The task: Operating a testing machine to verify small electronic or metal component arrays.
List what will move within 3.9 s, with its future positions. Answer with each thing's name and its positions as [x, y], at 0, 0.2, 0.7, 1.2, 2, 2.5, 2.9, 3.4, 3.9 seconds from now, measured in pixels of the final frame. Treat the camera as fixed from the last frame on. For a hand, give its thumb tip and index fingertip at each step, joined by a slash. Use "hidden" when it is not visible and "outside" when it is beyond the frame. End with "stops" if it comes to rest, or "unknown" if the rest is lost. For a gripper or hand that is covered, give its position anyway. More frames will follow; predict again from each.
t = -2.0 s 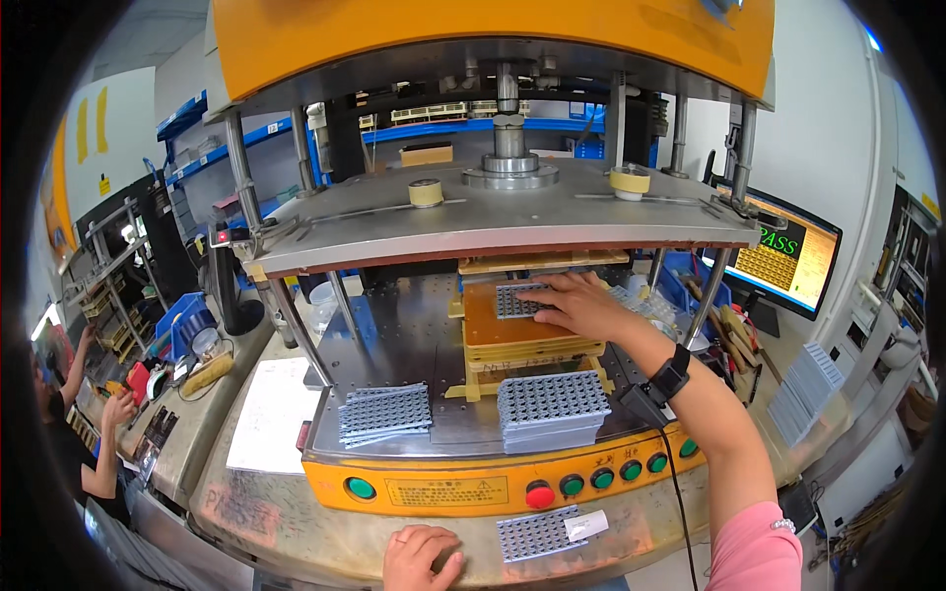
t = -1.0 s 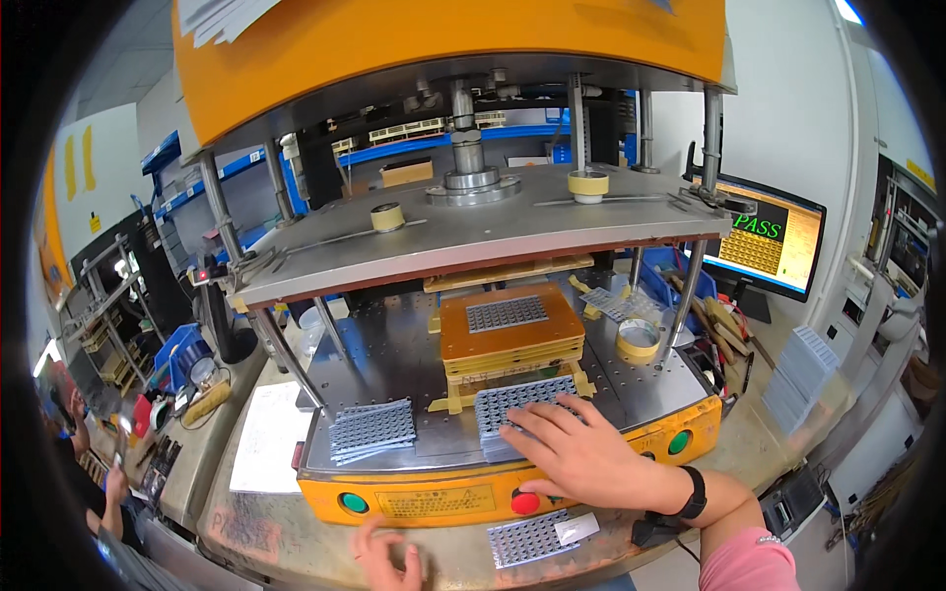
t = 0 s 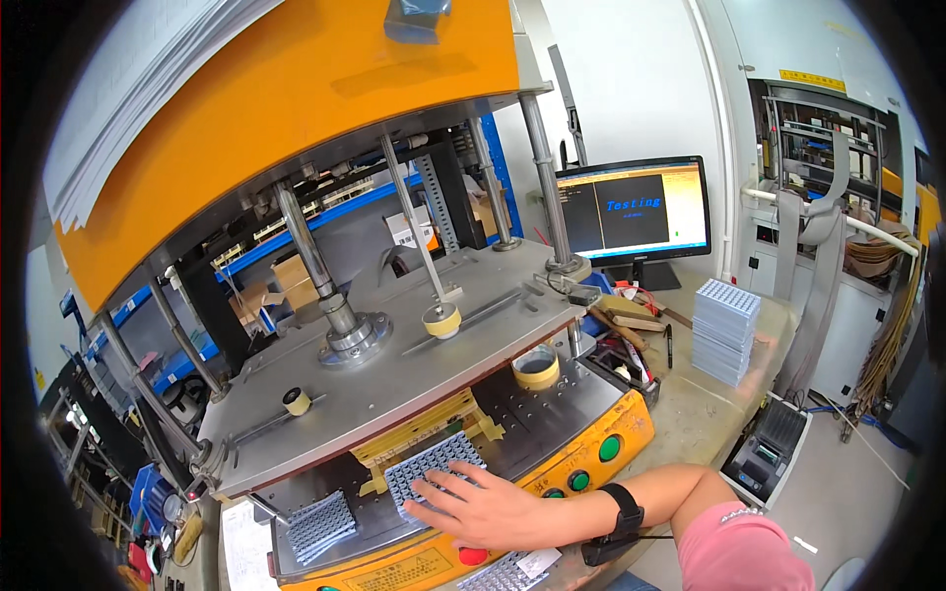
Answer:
left hand: outside outside outside outside outside outside outside [396, 568]/[392, 562] [388, 406]/[376, 382]
right hand: [458, 545]/[411, 501] [458, 544]/[411, 502] [486, 537]/[436, 501] [474, 454]/[448, 403] outside/[464, 587] outside/[470, 587] outside/[472, 585] [486, 588]/[483, 579] outside/[496, 582]

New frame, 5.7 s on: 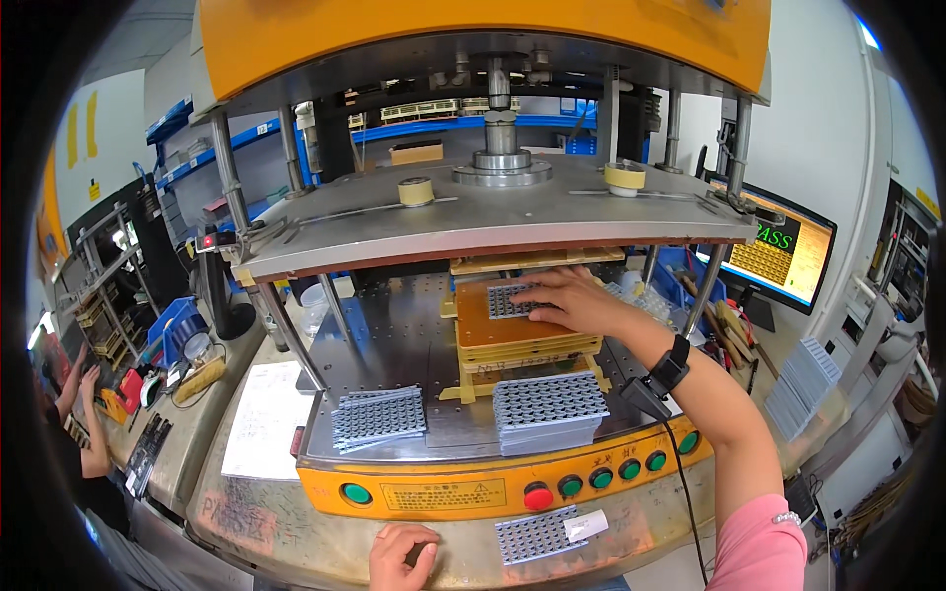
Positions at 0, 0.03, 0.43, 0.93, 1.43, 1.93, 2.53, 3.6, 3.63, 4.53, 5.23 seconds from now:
gray perforated component panel: [520, 300] [520, 300] [519, 304] [525, 302] [525, 302] [525, 302] [525, 302] [379, 370] [372, 388] [378, 417] [378, 417]
gray perforated component panel: [550, 399] [550, 399] [550, 399] [550, 399] [550, 399] [550, 399] [550, 399] [550, 399] [550, 399] [550, 395] [524, 300]
left hand: [434, 545]/[435, 541] [434, 545]/[435, 541] [430, 542]/[432, 540] [395, 533]/[376, 514] outside outside outside [377, 404]/[372, 367] [359, 421]/[353, 385] [452, 555]/[449, 544] [450, 552]/[447, 546]
right hand: [530, 317]/[515, 301] [530, 317]/[515, 302] [526, 317]/[512, 304] outside/[539, 586] outside/[521, 581] outside/[513, 572] [536, 481]/[528, 435] [574, 422]/[568, 374] [575, 417]/[569, 370] [570, 428]/[555, 382] [534, 318]/[520, 298]

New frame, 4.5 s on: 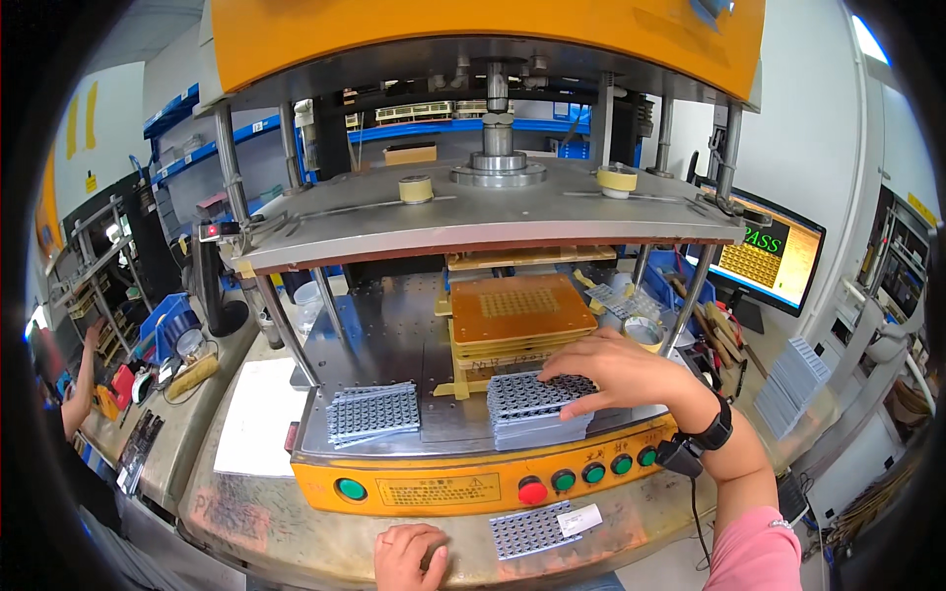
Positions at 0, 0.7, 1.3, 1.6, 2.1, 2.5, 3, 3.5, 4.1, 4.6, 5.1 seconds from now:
gray perforated component panel: [542, 390] [517, 299] [513, 302] [517, 303] [517, 303] [517, 303] [517, 303] [517, 303] [505, 292] [366, 412] [370, 411]
gray perforated component panel: hidden [542, 395] [542, 395] [542, 395] [542, 395] [542, 395] [542, 395] [542, 395] [542, 395] [540, 397] [526, 331]
left hand: [446, 550]/[443, 539] [445, 547]/[442, 541] [443, 548]/[440, 542] [431, 542]/[431, 541] [393, 531]/[379, 519] [392, 531]/[389, 529] [392, 532]/[386, 530] [426, 515]/[423, 507] [497, 313]/[489, 285] [351, 445]/[343, 414] [439, 548]/[436, 542]
right hand: [563, 422]/[547, 378] [527, 317]/[512, 297] [525, 315]/[509, 300] [535, 337]/[516, 298] [533, 467]/[524, 418] [522, 472]/[510, 415] [518, 471]/[510, 415] [526, 469]/[513, 415] [528, 470]/[513, 419] [555, 441]/[539, 392] [540, 364]/[523, 333]

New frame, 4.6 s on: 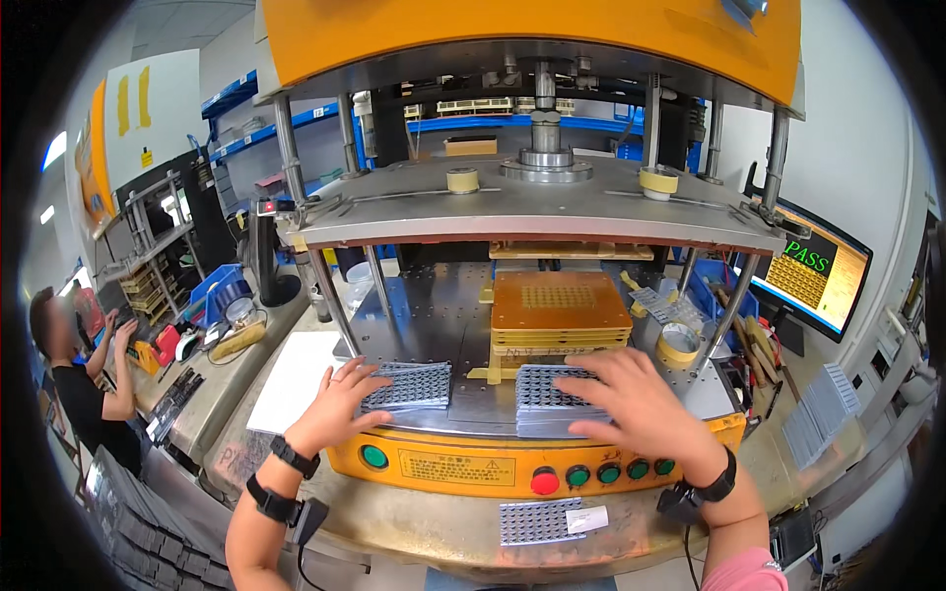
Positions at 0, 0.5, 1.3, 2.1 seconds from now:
gray perforated component panel: [566, 387] [563, 323] [560, 294] [563, 292]
left hand: [385, 413]/[381, 384] [447, 522]/[446, 516] [452, 523]/[449, 519] [410, 497]/[394, 479]
right hand: [575, 432]/[566, 383] [573, 357]/[561, 325] [569, 311]/[556, 295] [556, 472]/[560, 411]

